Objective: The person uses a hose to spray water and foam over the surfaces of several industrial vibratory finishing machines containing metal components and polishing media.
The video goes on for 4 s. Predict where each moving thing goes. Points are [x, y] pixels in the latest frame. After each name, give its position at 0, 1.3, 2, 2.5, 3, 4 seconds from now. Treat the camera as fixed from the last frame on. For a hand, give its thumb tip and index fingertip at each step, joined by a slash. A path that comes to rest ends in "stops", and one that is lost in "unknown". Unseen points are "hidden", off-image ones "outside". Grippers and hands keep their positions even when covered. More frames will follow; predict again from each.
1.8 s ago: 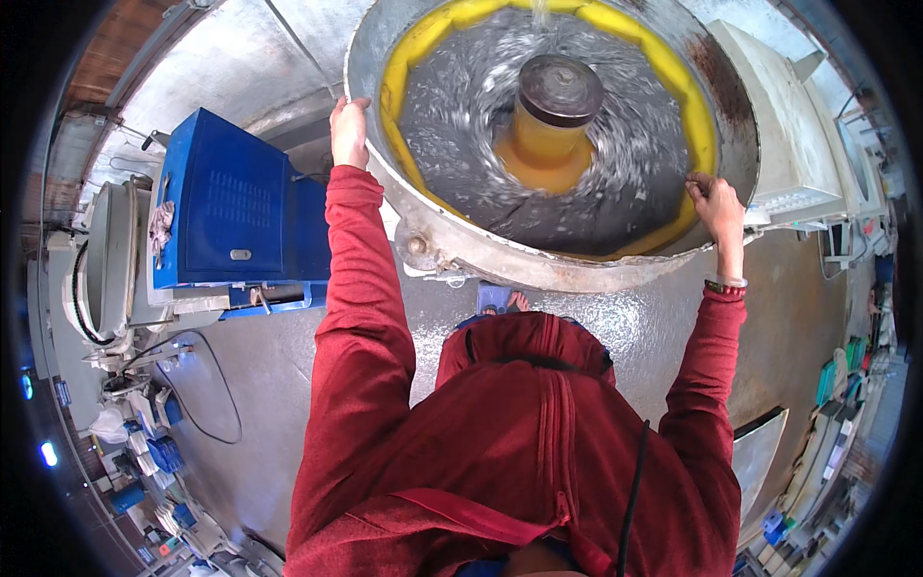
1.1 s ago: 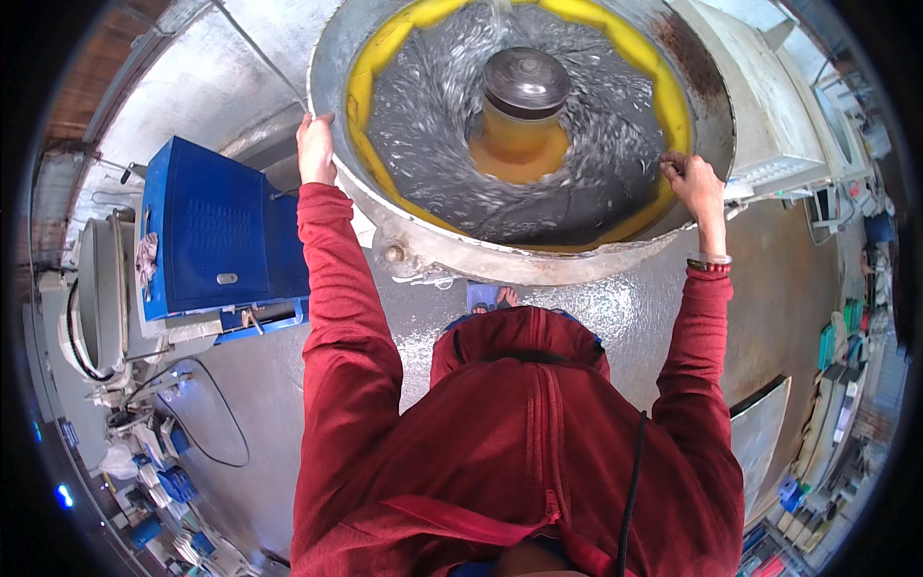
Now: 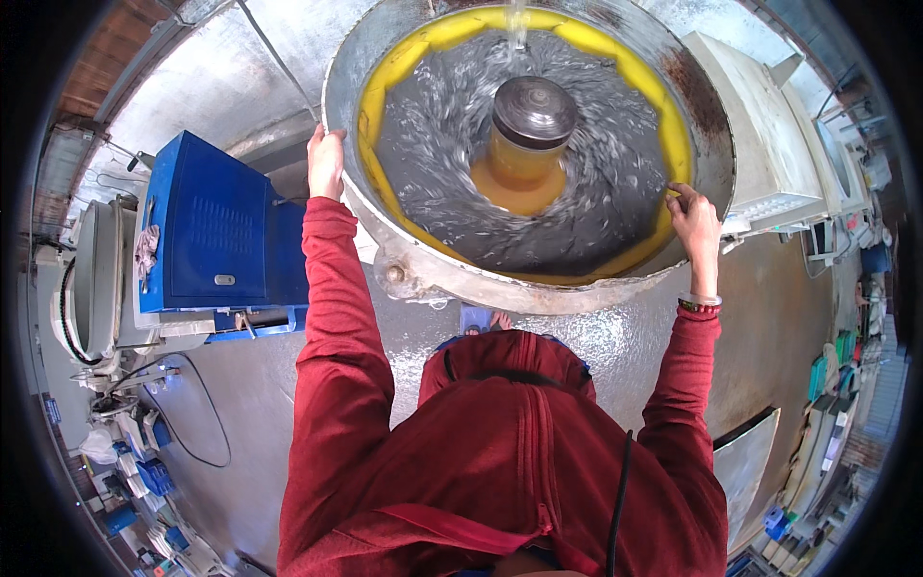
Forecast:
right hand: [670, 197]/[673, 186] [668, 199]/[672, 177] [670, 199]/[672, 176] [669, 198]/[670, 183] [669, 198]/[670, 187] [671, 189]/[671, 140]

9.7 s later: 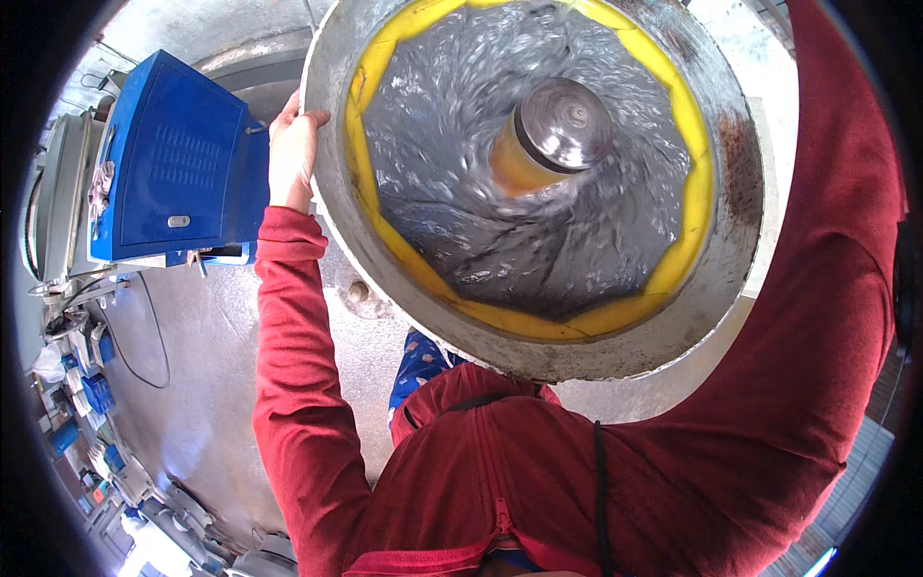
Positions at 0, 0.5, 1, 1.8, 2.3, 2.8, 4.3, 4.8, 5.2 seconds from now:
left hand: [323, 113]/[324, 85] [314, 105]/[320, 88] [202, 187]/[195, 151] [585, 391]/[590, 376] [671, 388]/[672, 375] [744, 379]/[739, 371] [741, 263]/[738, 262] [740, 264]/[736, 264] [724, 284]/[721, 286]

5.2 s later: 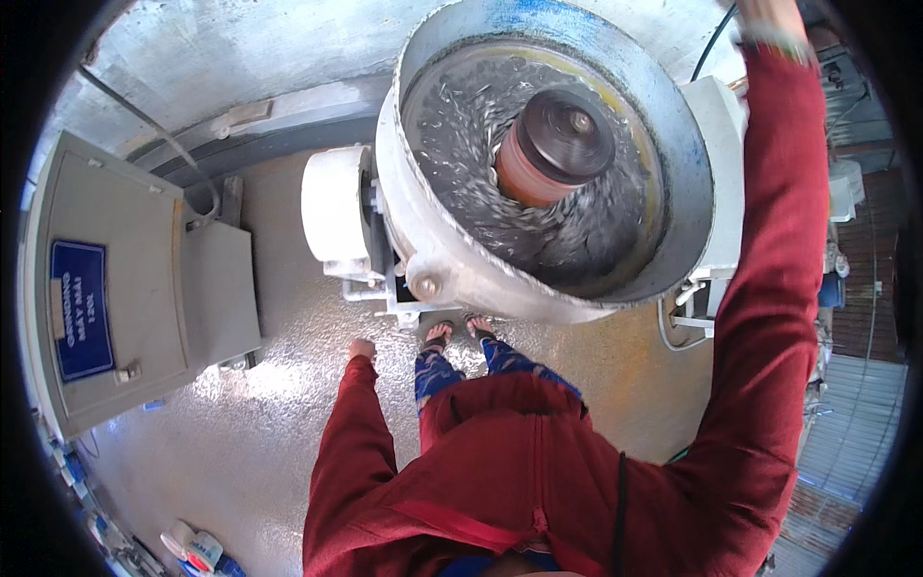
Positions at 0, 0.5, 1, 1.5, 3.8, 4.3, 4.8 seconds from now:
left hand: [369, 343]/[370, 347] [425, 452]/[425, 456] [427, 444]/[426, 440] [414, 425]/[413, 422] [397, 408]/[398, 404] [395, 417]/[397, 416] [375, 416]/[377, 413]

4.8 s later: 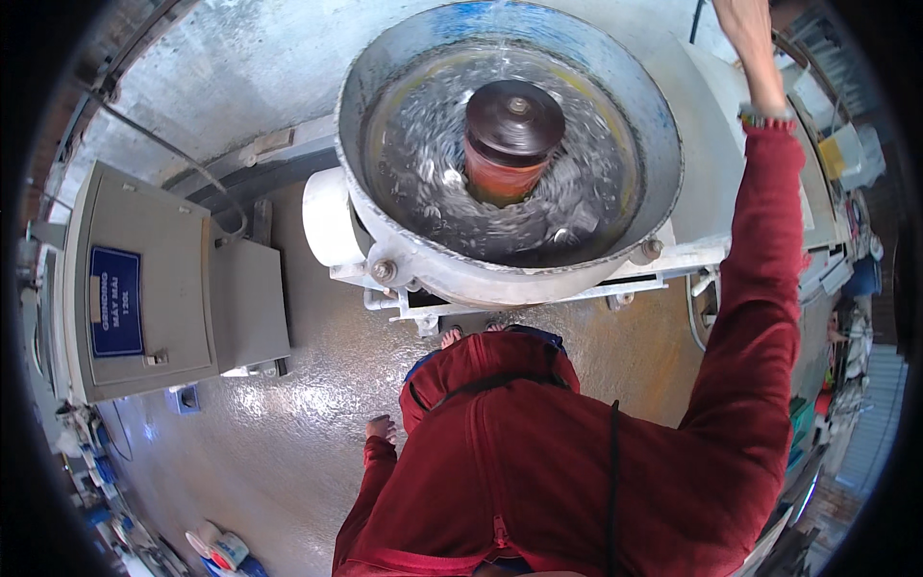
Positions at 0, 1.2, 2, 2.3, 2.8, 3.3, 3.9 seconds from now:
left hand: [386, 414]/[388, 412] [430, 296]/[424, 295] [413, 327]/[411, 328] [379, 366]/[381, 368] [385, 332]/[387, 332] [382, 361]/[383, 363] [404, 359]/[405, 361]

